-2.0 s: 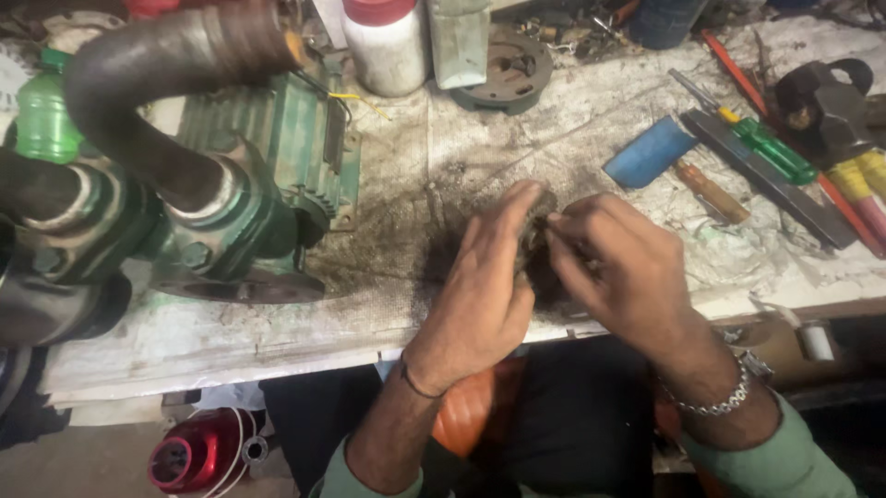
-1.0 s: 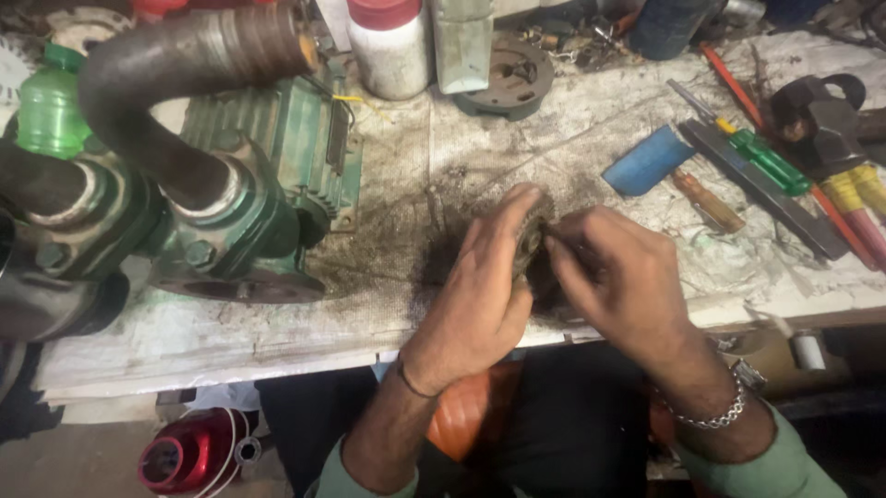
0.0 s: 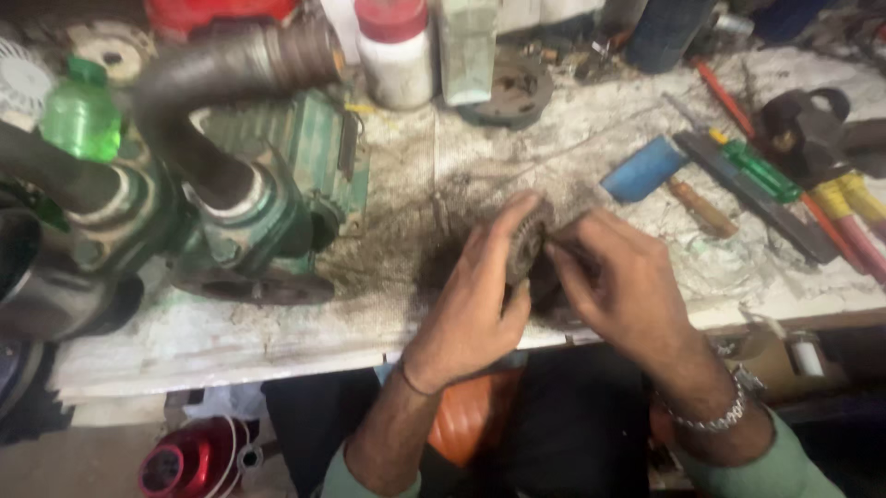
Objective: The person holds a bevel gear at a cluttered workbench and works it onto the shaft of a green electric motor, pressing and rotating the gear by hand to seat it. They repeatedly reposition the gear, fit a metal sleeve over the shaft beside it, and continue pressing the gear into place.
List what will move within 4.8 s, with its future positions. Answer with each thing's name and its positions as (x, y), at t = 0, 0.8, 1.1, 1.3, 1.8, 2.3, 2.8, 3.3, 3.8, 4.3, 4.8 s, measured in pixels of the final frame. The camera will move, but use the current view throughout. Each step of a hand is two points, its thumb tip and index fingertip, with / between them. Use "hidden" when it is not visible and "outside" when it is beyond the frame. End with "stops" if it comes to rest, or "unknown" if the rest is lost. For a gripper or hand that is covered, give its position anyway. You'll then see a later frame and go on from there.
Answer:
folded brown sandpaper piece: (565, 246) (567, 259) (574, 262) (566, 251) (590, 254) (607, 245) (602, 246) (583, 233) (576, 240) (562, 255) (550, 277)
left hand: (522, 287)/(530, 194) (510, 286)/(527, 196) (513, 285)/(528, 197) (510, 283)/(527, 196) (523, 287)/(510, 189) (531, 282)/(483, 189) (533, 281)/(496, 189) (534, 279)/(500, 188) (539, 282)/(504, 188) (531, 288)/(530, 201) (511, 290)/(526, 192)
right hand: (553, 252)/(559, 243) (552, 258)/(556, 240) (550, 270)/(551, 257) (553, 252)/(557, 238) (599, 267)/(588, 224) (640, 226)/(617, 199) (625, 235)/(607, 189) (576, 249)/(570, 212) (565, 251)/(566, 223) (553, 259)/(562, 239) (537, 276)/(542, 248)

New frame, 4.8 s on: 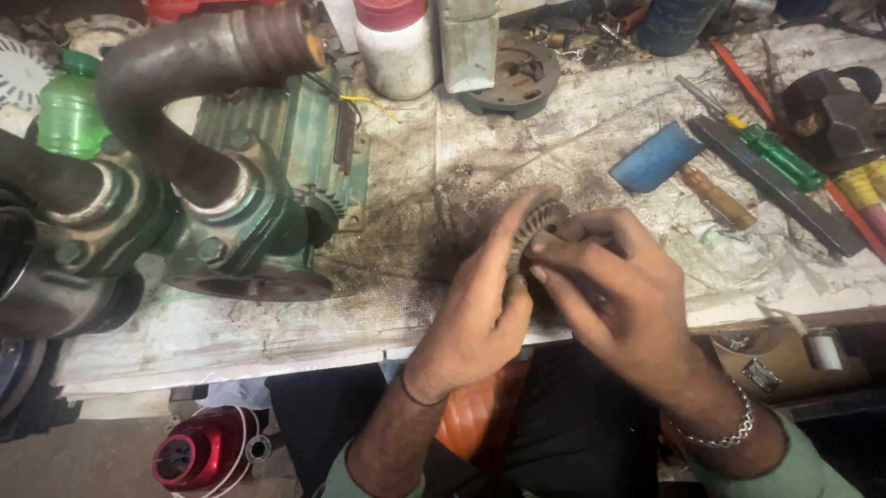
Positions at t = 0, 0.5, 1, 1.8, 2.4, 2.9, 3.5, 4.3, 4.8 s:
folded brown sandpaper piece: (556, 271) (559, 252) (561, 241) (572, 241) (574, 239) (577, 246) (560, 241) (574, 244) (568, 259)
left hand: (516, 285)/(531, 183) (521, 285)/(534, 192) (514, 283)/(532, 191) (521, 288)/(539, 197) (525, 287)/(535, 188) (534, 278)/(520, 188) stops
right hand: (543, 270)/(547, 241) (550, 264)/(557, 242) (565, 252)/(564, 239) (561, 243)/(569, 236) (562, 236)/(585, 236) (555, 256)/(565, 218) (563, 249)/(563, 226) (566, 249)/(575, 238) (555, 261)/(561, 262)

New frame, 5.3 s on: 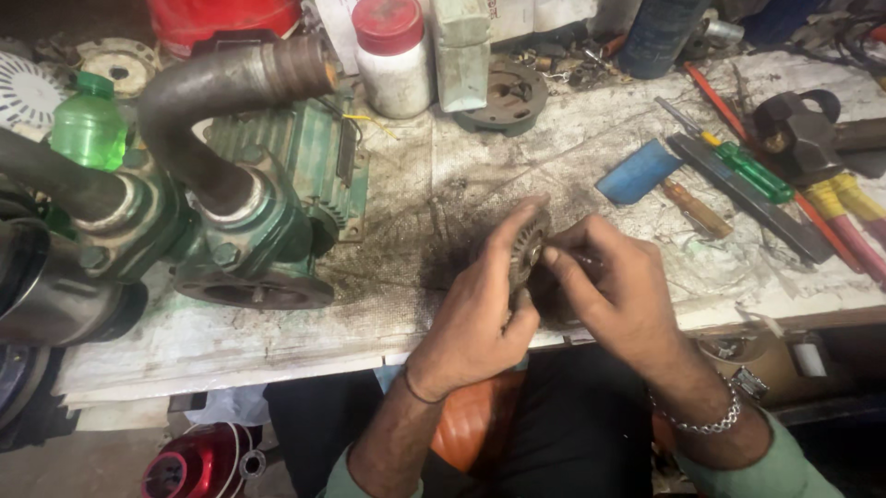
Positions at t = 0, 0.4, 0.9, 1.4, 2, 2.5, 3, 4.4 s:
folded brown sandpaper piece: (570, 257) (566, 247) (568, 249) (568, 247) (575, 253) (574, 263) (625, 221) (570, 250)
left hand: (522, 297)/(527, 202) (521, 294)/(534, 208) (523, 295)/(535, 210) (526, 294)/(533, 209) (528, 294)/(538, 215) (530, 295)/(538, 214) (523, 293)/(519, 201) (533, 296)/(545, 216)
right hand: (556, 255)/(560, 247) (561, 260)/(565, 242) (559, 260)/(567, 246) (564, 253)/(571, 237) (569, 250)/(573, 235) (549, 273)/(546, 271) (609, 232)/(614, 208) (563, 258)/(575, 252)

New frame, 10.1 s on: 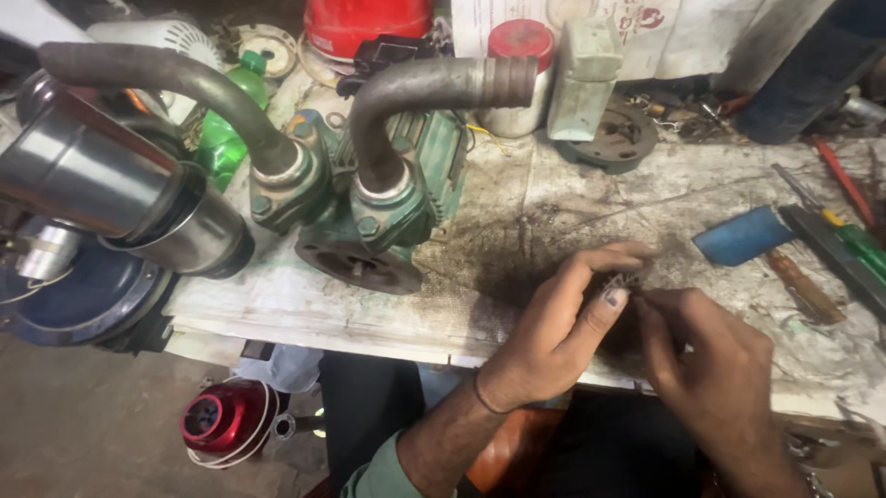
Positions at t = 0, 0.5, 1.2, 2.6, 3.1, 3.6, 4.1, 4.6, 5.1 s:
brass vaned gear on rotor shaft: (619, 284) (632, 275) (619, 275) (594, 289) (603, 282) (615, 277) (605, 285) (608, 281) (597, 282)
folded brown sandpaper piece: (641, 297) (635, 300) (627, 303) (616, 314) (621, 304) (631, 294) (632, 295) (627, 304) (624, 300)
left hand: (617, 296)/(627, 272) (621, 287)/(647, 250) (604, 279)/(634, 239) (582, 265)/(612, 255) (579, 279)/(627, 240) (601, 280)/(628, 246) (594, 275)/(627, 247) (591, 277)/(627, 247) (582, 269)/(617, 243)
right hand: (646, 312)/(652, 298) (653, 306)/(660, 299) (623, 318)/(631, 308) (614, 317)/(621, 303) (616, 312)/(623, 297) (633, 299)/(641, 285) (623, 301)/(631, 292) (612, 314)/(615, 302) (615, 301)/(620, 288)

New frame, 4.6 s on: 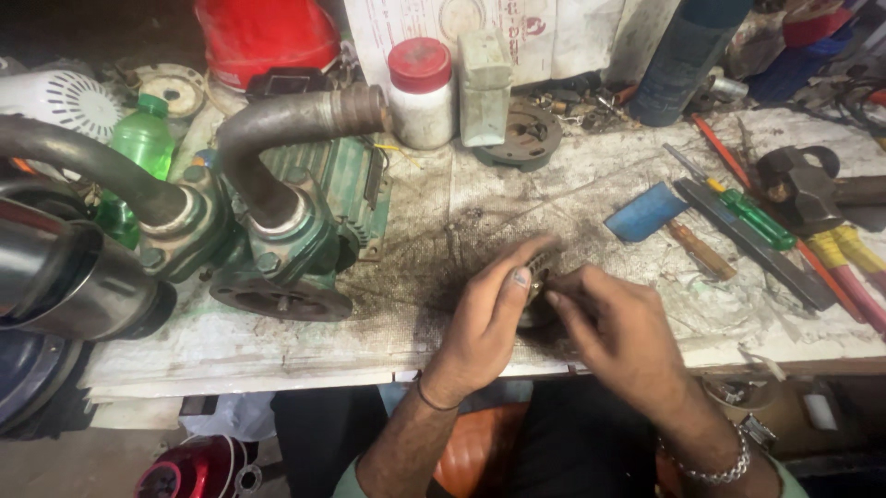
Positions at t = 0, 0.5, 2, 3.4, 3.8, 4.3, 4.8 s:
brass vaned gear on rotor shaft: (539, 273) (530, 275) (542, 273) (552, 274) (548, 280) (549, 275) (522, 283)
folded brown sandpaper piece: (563, 290) (558, 288) (552, 283) hidden hidden hidden (590, 282)
left hand: (522, 272)/(551, 237) (513, 265)/(542, 235) (523, 272)/(555, 245) (542, 280)/(567, 242) (536, 281)/(566, 253) (533, 279)/(566, 245) (495, 264)/(534, 235)
right hand: (552, 302)/(553, 291) (551, 290)/(554, 276) (578, 305)/(555, 283) (579, 297)/(559, 282) (582, 308)/(559, 292) (582, 307)/(554, 286) (602, 284)/(593, 281)

